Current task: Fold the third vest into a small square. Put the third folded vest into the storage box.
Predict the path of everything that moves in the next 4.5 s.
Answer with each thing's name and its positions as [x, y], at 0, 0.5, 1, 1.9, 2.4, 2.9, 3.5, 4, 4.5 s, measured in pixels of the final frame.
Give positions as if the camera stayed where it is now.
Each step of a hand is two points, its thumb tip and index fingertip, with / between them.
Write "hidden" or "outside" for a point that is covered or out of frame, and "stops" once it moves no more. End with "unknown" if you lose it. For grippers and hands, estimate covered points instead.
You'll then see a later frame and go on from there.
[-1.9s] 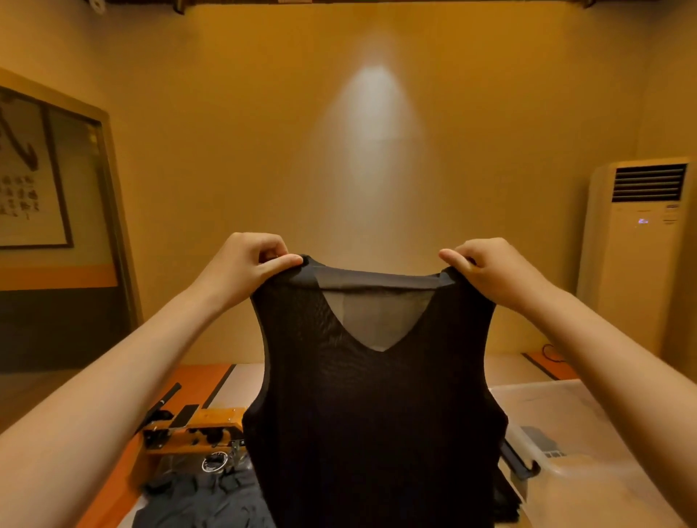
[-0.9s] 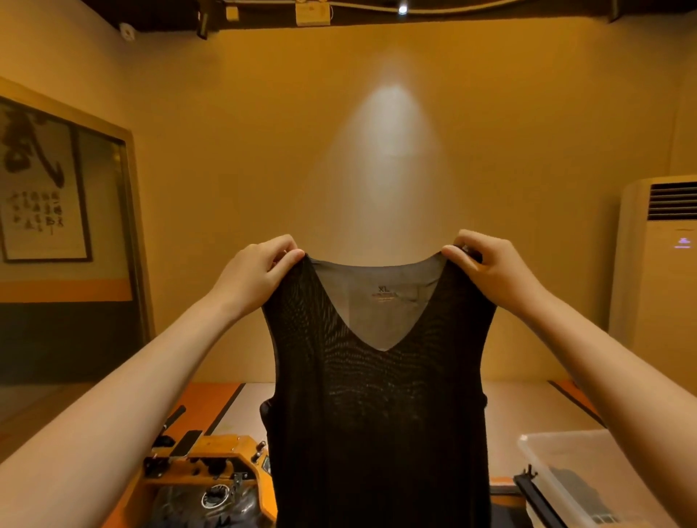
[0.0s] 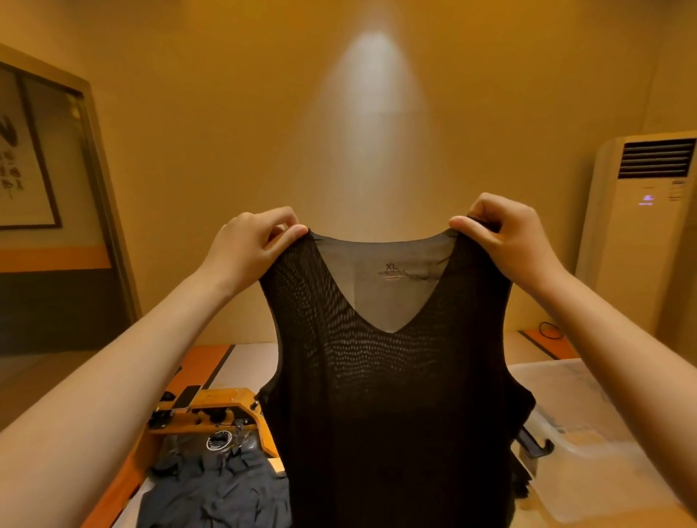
black V-neck vest: [397, 425] [397, 437] [387, 479] [387, 521] outside outside outside outside outside
left hand: [302, 224]/[296, 237] [340, 307]/[333, 315] [346, 376]/[340, 382] [363, 478]/[350, 460] outside outside/[318, 527] outside outside outside
right hand: [450, 220]/[468, 231] [414, 302]/[430, 311] [398, 374]/[409, 380] [397, 463]/[399, 448] outside outside/[474, 516] outside outside outside

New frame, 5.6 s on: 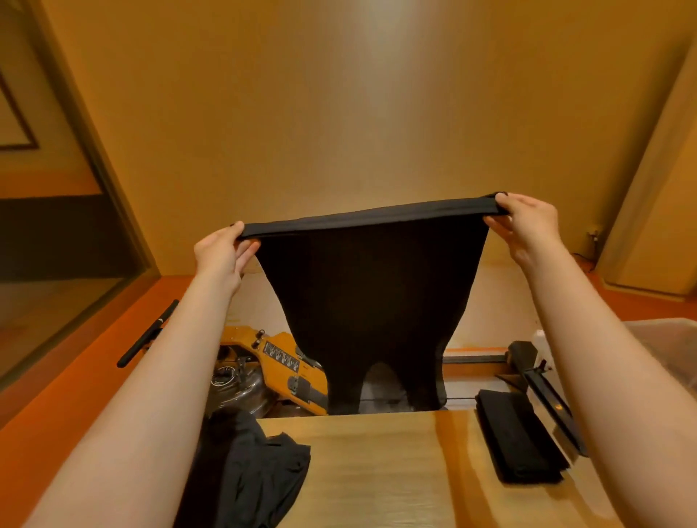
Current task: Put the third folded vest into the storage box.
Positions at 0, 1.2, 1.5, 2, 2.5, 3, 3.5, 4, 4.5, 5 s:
black V-neck vest: [372, 294] outside outside outside outside outside outside outside [393, 500] [386, 486]
left hand: [244, 225]/[241, 227] outside outside outside outside outside outside outside [281, 406]/[284, 414] outside/[325, 496]
right hand: [497, 196]/[501, 198] outside outside outside outside outside outside outside [479, 392]/[482, 407] [437, 510]/[439, 481]

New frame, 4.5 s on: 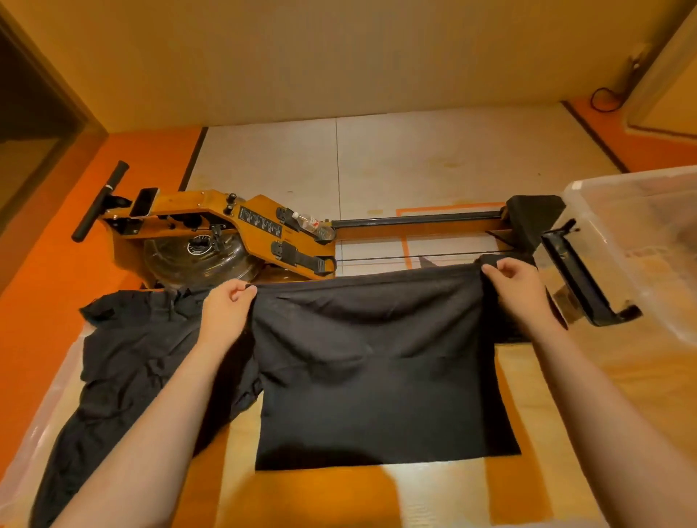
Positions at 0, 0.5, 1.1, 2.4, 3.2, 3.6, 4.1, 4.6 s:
black V-neck vest: [379, 370] [372, 354] [373, 405] [355, 526] [416, 408] [408, 404] [404, 393] [385, 383]
left hand: [252, 285]/[256, 294] [324, 397]/[310, 364] outside/[308, 473] [58, 385]/[52, 391] [408, 318]/[406, 286] [377, 405]/[356, 382] [372, 363]/[359, 332] [354, 357]/[333, 329]
right hand: [483, 263]/[484, 278] [423, 372]/[427, 347] [437, 512]/[457, 444] [612, 445]/[594, 449] [552, 452]/[553, 447] [452, 401]/[452, 374] [434, 387]/[442, 360] [410, 349]/[418, 322]

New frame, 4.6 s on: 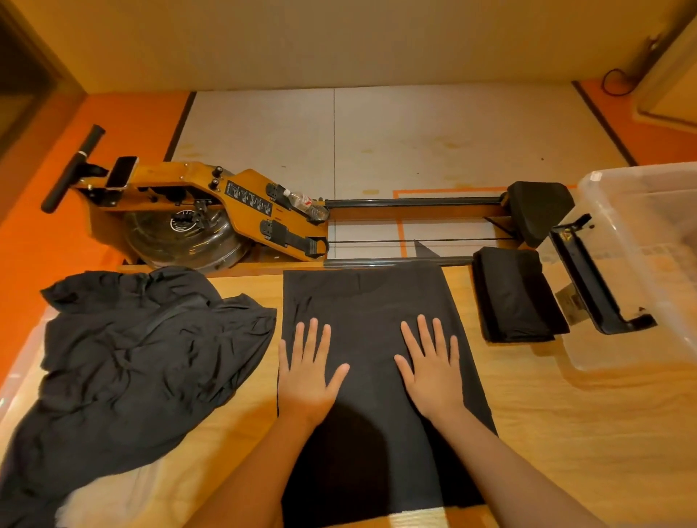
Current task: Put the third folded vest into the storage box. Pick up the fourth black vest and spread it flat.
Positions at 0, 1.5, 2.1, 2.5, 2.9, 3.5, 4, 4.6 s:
black V-neck vest: [372, 386] [376, 435] [361, 480] [364, 407] [359, 379] [369, 381] [368, 390] [361, 388]
left hand: [340, 357]/[318, 325] outside/[313, 515] [249, 507]/[269, 502] [266, 349]/[278, 360] [322, 391]/[308, 358] [358, 395]/[351, 352] [348, 429]/[351, 384] outside/[353, 450]
right hand: [401, 351]/[411, 320] outside/[480, 508] [496, 525]/[488, 526] [461, 354]/[455, 348] [405, 374]/[403, 346] [387, 400]/[389, 368] [393, 404]/[403, 376] [402, 476]/[412, 426]

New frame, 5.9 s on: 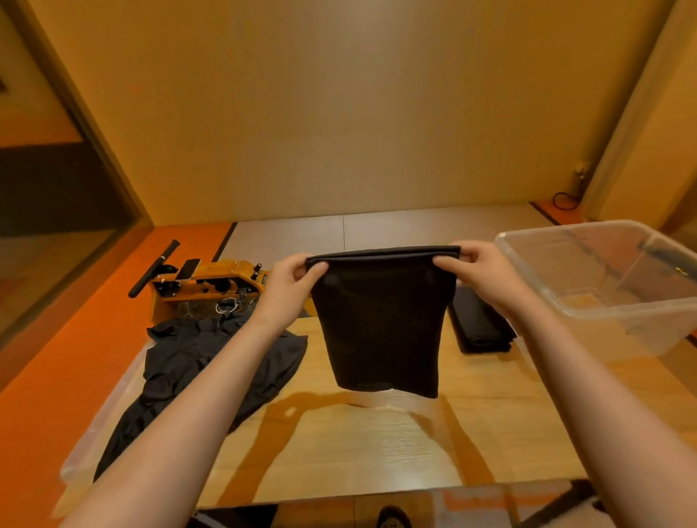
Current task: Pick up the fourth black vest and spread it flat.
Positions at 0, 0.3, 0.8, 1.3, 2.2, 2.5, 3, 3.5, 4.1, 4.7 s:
black V-neck vest: [383, 321] [389, 317] [384, 355] [378, 339] [378, 354] [379, 358] [380, 362] [376, 382] [381, 420] [379, 438]
left hand: [324, 264]/[332, 265] [325, 247]/[331, 259] [340, 290]/[342, 299] [339, 288]/[340, 287] [346, 380]/[348, 376] [362, 374]/[355, 355] [368, 389]/[360, 367] [371, 449]/[363, 433] [332, 494]/[369, 436] [350, 483]/[361, 463]
right hand: [435, 260]/[428, 259] [441, 243]/[434, 243] [410, 285]/[412, 293] [395, 284]/[394, 285] [423, 373]/[421, 368] [385, 376]/[385, 356] [394, 365]/[388, 344] [404, 398]/[397, 378] [395, 510]/[386, 435] [417, 490]/[406, 478]

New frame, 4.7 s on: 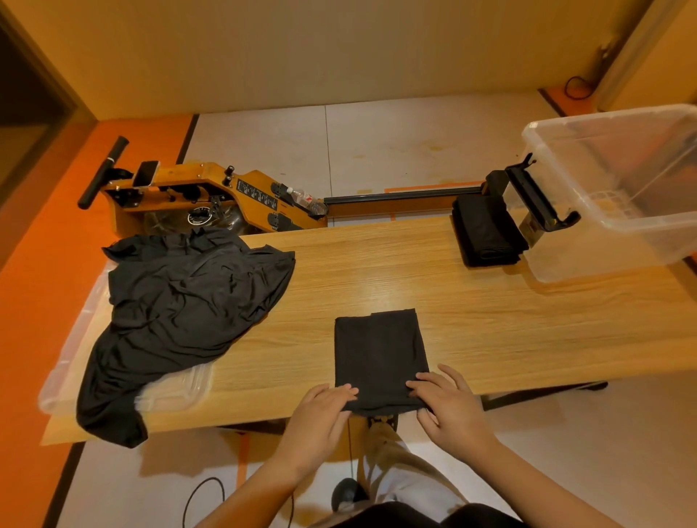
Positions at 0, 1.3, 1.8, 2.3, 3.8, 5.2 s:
black V-neck vest: [380, 363] [372, 342] [376, 316] [373, 338] [406, 358] [483, 223]
left hand: [352, 407]/[362, 387] [361, 336]/[358, 307] [357, 317]/[357, 307] [335, 363]/[359, 324] [391, 359]/[375, 351] [486, 206]/[475, 210]
right hand: [419, 409]/[407, 397] [385, 329]/[380, 302] [394, 312]/[392, 300] [406, 377]/[391, 341] [423, 380]/[448, 381] [503, 241]/[506, 240]

